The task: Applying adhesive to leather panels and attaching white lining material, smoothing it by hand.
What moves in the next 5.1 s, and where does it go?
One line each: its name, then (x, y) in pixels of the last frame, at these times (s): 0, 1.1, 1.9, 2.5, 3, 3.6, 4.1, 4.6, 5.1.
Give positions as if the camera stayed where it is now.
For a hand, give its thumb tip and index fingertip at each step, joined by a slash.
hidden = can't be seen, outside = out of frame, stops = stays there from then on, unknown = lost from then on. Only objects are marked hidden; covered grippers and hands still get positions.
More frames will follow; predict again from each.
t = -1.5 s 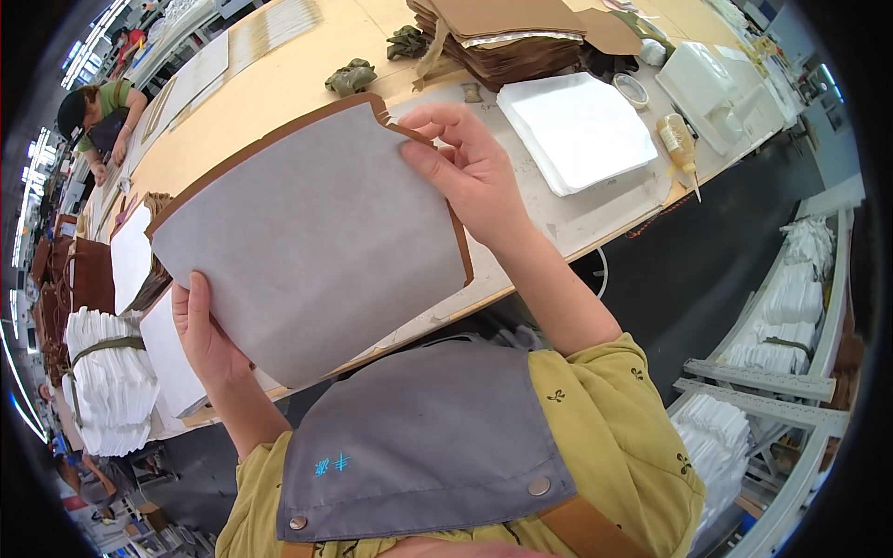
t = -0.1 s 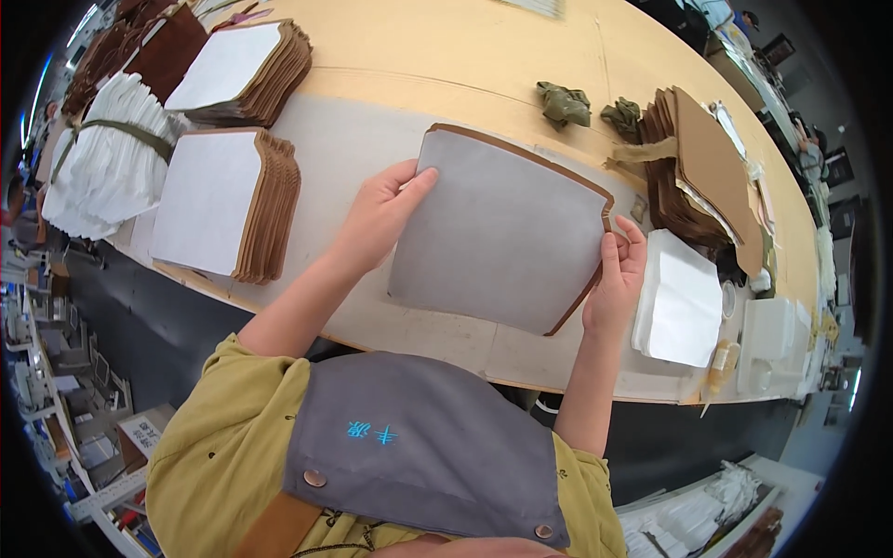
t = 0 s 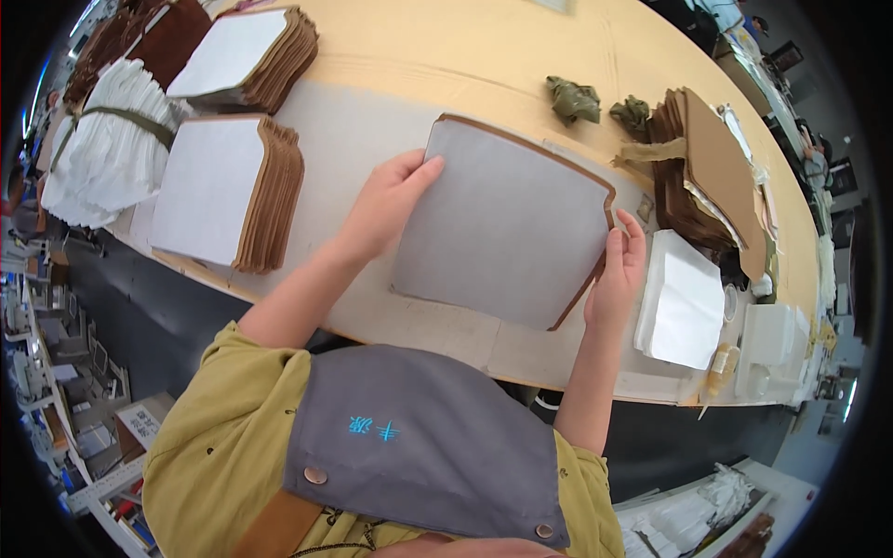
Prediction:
white-lined brown leather panel: (505, 220) (380, 188) (208, 191) (212, 187) stops
left hand: (436, 158)/(447, 176) (302, 205)/(298, 198) (156, 199)/(163, 200) (162, 191)/(168, 189) (148, 202)/(146, 194) (299, 241)/(312, 223) (384, 238)/(400, 224) (387, 242)/(401, 235) (389, 243)/(401, 236)
right hand: (616, 230)/(617, 211) (514, 227)/(504, 215) (257, 195)/(256, 188) (260, 203)/(256, 197) (282, 187)/(278, 178) (549, 154)/(543, 145) (713, 194)/(722, 186) (700, 188)/(703, 180) (716, 188)/(720, 192)

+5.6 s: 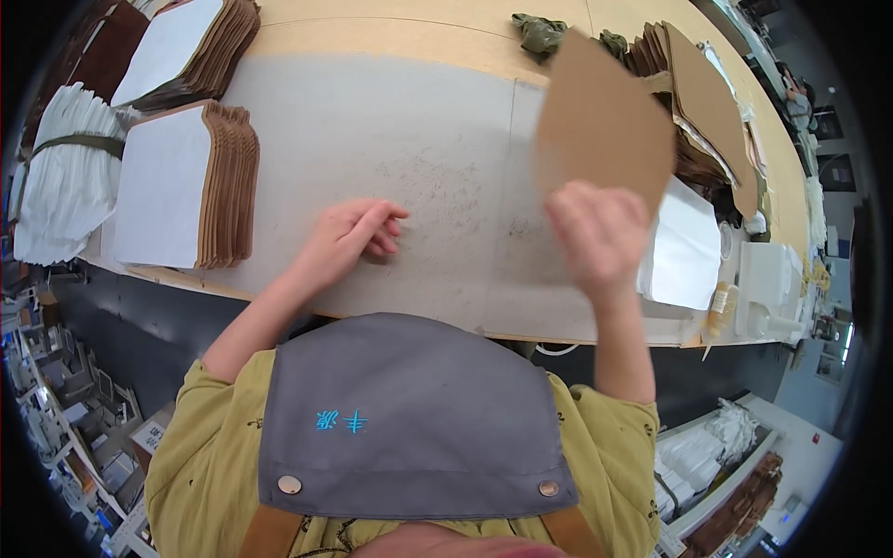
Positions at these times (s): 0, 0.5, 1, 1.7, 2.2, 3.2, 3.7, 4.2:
brown leather panel: (603, 133) (503, 200) (493, 207) (487, 208) (485, 223) stops
glue squeeze bottle: (720, 308) (720, 308) (723, 302) (746, 332) (637, 235) (644, 235) (632, 234) (619, 230)
left hand: (388, 210)/(403, 215) (427, 229)/(416, 246) (412, 230)/(399, 251) (408, 241)/(392, 259) (393, 195)/(394, 182) (401, 205)/(417, 177) (399, 198)/(413, 176) (400, 198)/(412, 176)
right hand: (564, 207)/(564, 199) (496, 271)/(511, 251) (720, 295)/(738, 305) (742, 350)/(740, 303) (655, 246)/(630, 218) (637, 243)/(660, 216) (623, 226)/(632, 212) (605, 221)/(623, 208)

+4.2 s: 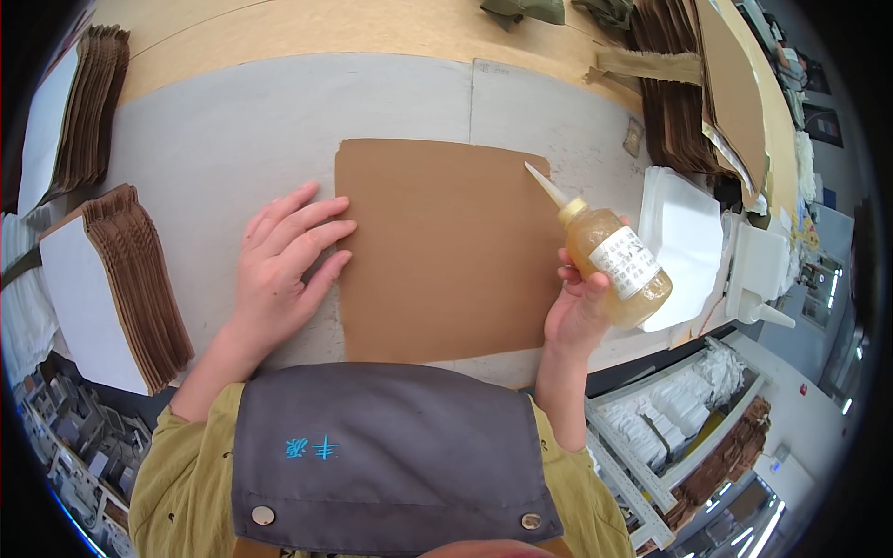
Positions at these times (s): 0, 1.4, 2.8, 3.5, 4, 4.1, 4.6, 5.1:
glue squeeze bottle: (615, 264) (443, 234) (627, 268) (553, 241) (457, 176) (442, 174) (436, 172) (436, 212)
left hand: (333, 254)/(343, 227) (347, 262)/(351, 235) (330, 257)/(341, 228) (342, 256)/(350, 234) (330, 248)/(337, 227) (331, 249)/(338, 228) (317, 236)/(323, 213) (312, 230)/(319, 210)
right hand: (602, 280)/(621, 222) (403, 286)/(477, 163) (613, 279)/(633, 233) (541, 272)/(564, 186) (474, 220)/(502, 120) (460, 219)/(494, 114) (458, 212)/(496, 104) (470, 254)/(480, 130)

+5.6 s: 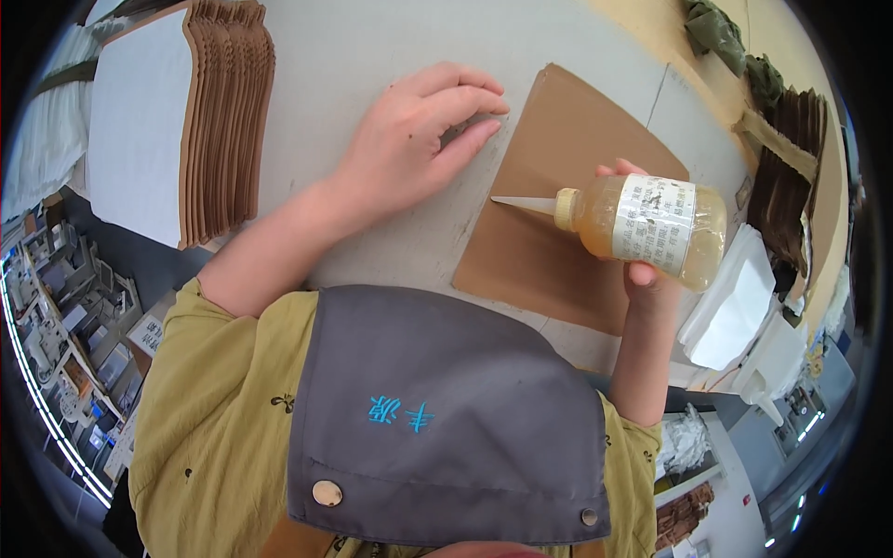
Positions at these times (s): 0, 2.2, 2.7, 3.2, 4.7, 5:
glue squeeze bottle: (647, 226) (757, 244) (754, 263) (747, 287) (724, 323) (712, 339)
left hand: (482, 123)/(498, 108) (331, 220)/(341, 197) (330, 220)/(339, 197) (327, 218)/(340, 195) (328, 212)/(340, 190) (328, 210)/(342, 186)
right hand: (632, 279)/(635, 157) (747, 262)/(758, 214) (743, 283)/(757, 225) (736, 310)/(753, 247) (707, 351)/(727, 279) (691, 372)/(720, 298)

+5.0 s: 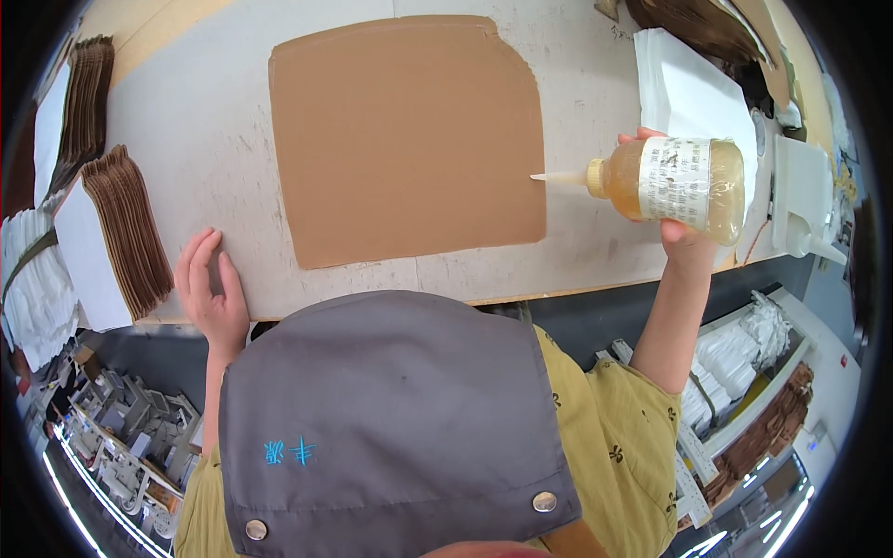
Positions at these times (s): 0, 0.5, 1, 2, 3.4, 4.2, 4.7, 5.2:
glue squeeze bottle: (671, 181) (668, 234) (680, 139) (673, 186) (628, 324) (568, 317) (499, 309) (437, 344)
left hand: (218, 256)/(216, 234) (218, 254)/(215, 232) (220, 255)/(217, 234) (219, 254)/(216, 232) (235, 250)/(233, 231) (243, 253)/(240, 236) (250, 257)/(246, 243) (252, 258)/(248, 242)
right hand: (659, 239)/(656, 128) (657, 305)/(649, 182) (670, 184)/(667, 80) (658, 236)/(660, 132) (606, 352)/(635, 269) (536, 354)/(572, 251) (453, 355)/(497, 236) (387, 366)/(424, 268)

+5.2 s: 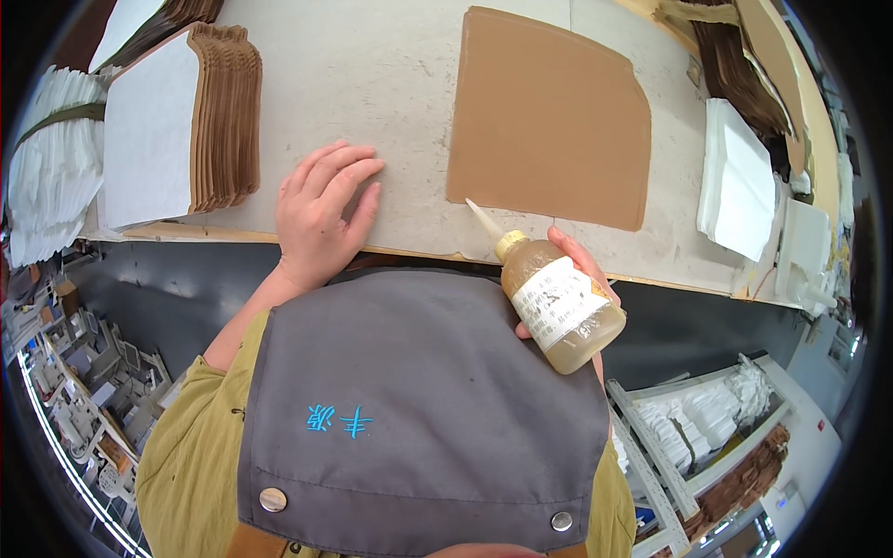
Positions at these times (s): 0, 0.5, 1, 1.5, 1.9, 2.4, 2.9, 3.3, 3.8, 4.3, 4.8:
glue squeeze bottle: (558, 300) (618, 323) (630, 295) (697, 188) (602, 35) (584, 38) (739, 176) (757, 275) (769, 272) (764, 256) (781, 261)
right hand: (501, 320)/(556, 231) (556, 333)/(628, 265) (599, 325)/(627, 241) (717, 240)/(680, 139) (615, 45)/(602, 39) (597, 48)/(585, 41) (780, 186)/(735, 143) (774, 254)/(770, 257) (772, 248)/(791, 257) (773, 238)/(787, 243) (722, 253)/(735, 238)

